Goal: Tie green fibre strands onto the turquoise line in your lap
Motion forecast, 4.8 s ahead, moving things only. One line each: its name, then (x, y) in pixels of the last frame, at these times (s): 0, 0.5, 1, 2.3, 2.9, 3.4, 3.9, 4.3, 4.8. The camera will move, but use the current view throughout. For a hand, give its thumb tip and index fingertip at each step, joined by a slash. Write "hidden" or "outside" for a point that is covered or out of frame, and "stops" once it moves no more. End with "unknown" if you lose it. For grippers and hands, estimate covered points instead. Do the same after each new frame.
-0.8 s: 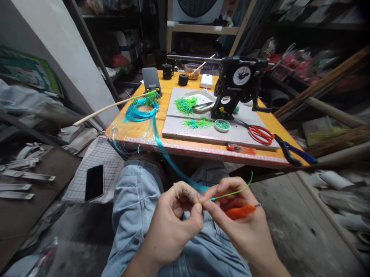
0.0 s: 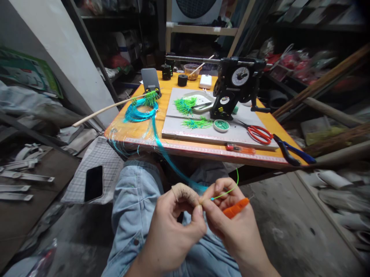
green fibre strand with bead: (224, 194) (218, 192) (228, 171) hidden (207, 163) (210, 170) (211, 171) (210, 170) (208, 169)
orange-handled needle tool: (236, 208) (234, 202) (245, 187) (278, 133) (256, 180) (236, 194) (239, 194) (268, 140) (248, 156)
red-handled scissors: (256, 133) (256, 133) (256, 133) (260, 129) (243, 185) (224, 194) (227, 194) (260, 141) (261, 134)
left hand: (200, 209)/(198, 209) (207, 208)/(199, 208) (209, 183)/(212, 188) unknown
right hand: (203, 197)/(217, 194) (208, 196)/(211, 187) (222, 182)/(214, 172) (264, 131)/(255, 126) (231, 187)/(224, 170) (209, 201)/(208, 180) (216, 196)/(211, 181) (255, 139)/(258, 131) (238, 154)/(236, 147)

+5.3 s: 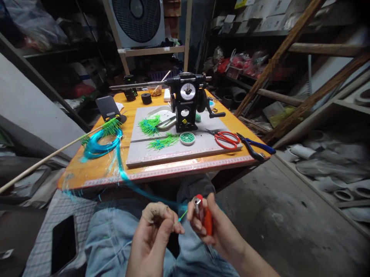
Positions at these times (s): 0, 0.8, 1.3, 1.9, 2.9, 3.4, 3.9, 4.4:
green fibre strand with bead: (180, 219) (184, 223) (174, 224) (174, 222) (193, 220) (189, 221) stops
orange-handled needle tool: (209, 223) (206, 235) (204, 241) (201, 250) (197, 255) (194, 256) (195, 254) (201, 244)
orange-red lighter: (199, 208) (194, 219) (202, 159) (207, 162) stops
left hand: (171, 214)/(170, 220) (177, 221)/(175, 224) (169, 218)/(167, 222) (168, 212)/(168, 215) (182, 231)/(177, 240) (180, 230)/(175, 239) (180, 230)/(174, 240) (177, 234)/(180, 238)
right hand: (202, 193)/(191, 218) (191, 198)/(190, 236) (207, 162)/(199, 150) (189, 219)/(179, 216) (183, 225)/(183, 218) (182, 225)/(182, 220) (180, 227)/(181, 227) (182, 228)/(184, 229)

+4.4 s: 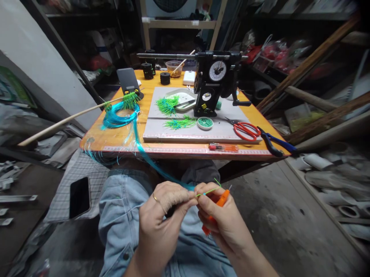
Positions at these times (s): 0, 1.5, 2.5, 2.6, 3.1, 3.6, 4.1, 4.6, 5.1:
green fibre strand with bead: (206, 192) (220, 188) (225, 191) (220, 190) (210, 190) (209, 188) (220, 184) stops
orange-handled needle tool: (216, 211) (227, 209) (226, 202) (227, 202) (224, 204) (223, 203) (226, 202) stops
left hand: (191, 201)/(197, 202) (189, 200)/(190, 200) (187, 197)/(188, 190) (186, 203)/(186, 190) (184, 203)/(187, 198) (184, 200)/(186, 203) (185, 199)/(184, 193) (184, 201)/(185, 199) (187, 202)/(185, 191)

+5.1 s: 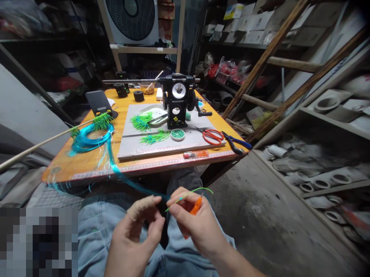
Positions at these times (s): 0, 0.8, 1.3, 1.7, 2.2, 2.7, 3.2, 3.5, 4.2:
green fibre strand with bead: (188, 193) (187, 195) (185, 197) (183, 199) (168, 205) (170, 211) (177, 203) (170, 205) (148, 199)
orange-handled needle tool: (195, 209) (195, 210) (195, 210) (194, 211) (191, 216) (188, 215) (187, 209) (179, 208) (180, 128)
left hand: (163, 216)/(160, 206) (161, 218)/(159, 210) (161, 219)/(157, 215) (164, 219)/(158, 215) (160, 211)/(160, 221) (163, 218)/(166, 226) (161, 218)/(159, 204) (160, 209)/(165, 210) (145, 202)/(142, 203)
right hand: (169, 208)/(167, 209) (168, 209)/(166, 211) (167, 210)/(166, 211) (165, 211)/(164, 212) (176, 198)/(171, 195) (171, 204)/(168, 208) (163, 210)/(162, 217) (160, 219)/(151, 230) (177, 133)/(177, 136)

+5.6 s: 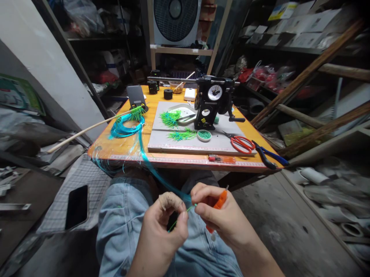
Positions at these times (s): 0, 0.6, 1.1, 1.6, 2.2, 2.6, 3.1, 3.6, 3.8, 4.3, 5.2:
green fibre strand with bead: (186, 211) (187, 212) (187, 210) (186, 211) (196, 206) (188, 210) (180, 205) (180, 204) (180, 207) (181, 201) (191, 204)
orange-handled needle tool: (218, 205) (216, 205) (216, 203) (214, 204) (225, 205) (221, 209) (218, 207) (215, 208) (214, 214) (225, 224) (224, 229)
left hand: (190, 215)/(183, 215) (191, 217)/(184, 217) (185, 215)/(184, 213) (187, 213)/(186, 213) (188, 210)/(190, 207) (183, 205)/(184, 201) (183, 205)/(174, 185) (183, 205)/(172, 181) (179, 206)/(173, 182) (178, 205)/(169, 179) (184, 204)/(186, 209)
right hand: (194, 209)/(192, 205) (191, 210)/(188, 206) (191, 210)/(189, 206) (190, 212)/(187, 207) (203, 204)/(203, 205) (193, 209)/(194, 199) (189, 207)/(198, 202) (186, 205)/(189, 202) (187, 205)/(182, 206) (206, 203)/(199, 212) (206, 209)/(192, 204)

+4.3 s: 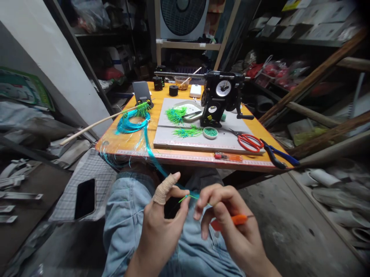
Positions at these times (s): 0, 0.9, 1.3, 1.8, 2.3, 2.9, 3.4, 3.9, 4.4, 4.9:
green fibre strand with bead: (187, 196) (197, 200) (194, 198) (195, 192) (195, 196) (189, 200) (183, 194) (183, 193) (182, 195) (181, 191)
orange-handled needle tool: (233, 221) (231, 226) (238, 221) (226, 216) (224, 215) (223, 215) (215, 222) (216, 222) (211, 215) (190, 203)
left hand: (183, 200)/(176, 175) (190, 199)/(193, 204) (185, 201)/(191, 201) (191, 201)/(196, 201) (190, 202)/(195, 205) (185, 196)/(183, 203) (181, 190)/(178, 198) (180, 190)/(178, 198) (178, 191)/(177, 197) (179, 191)/(177, 191)
right hand: (213, 200)/(206, 208) (212, 205)/(198, 199) (218, 199)/(204, 196) (202, 200)/(199, 205) (199, 201)/(199, 205) (196, 203)/(192, 206) (183, 216)/(183, 227) (184, 221)/(185, 231) (190, 208)/(186, 208) (192, 207)/(176, 194)

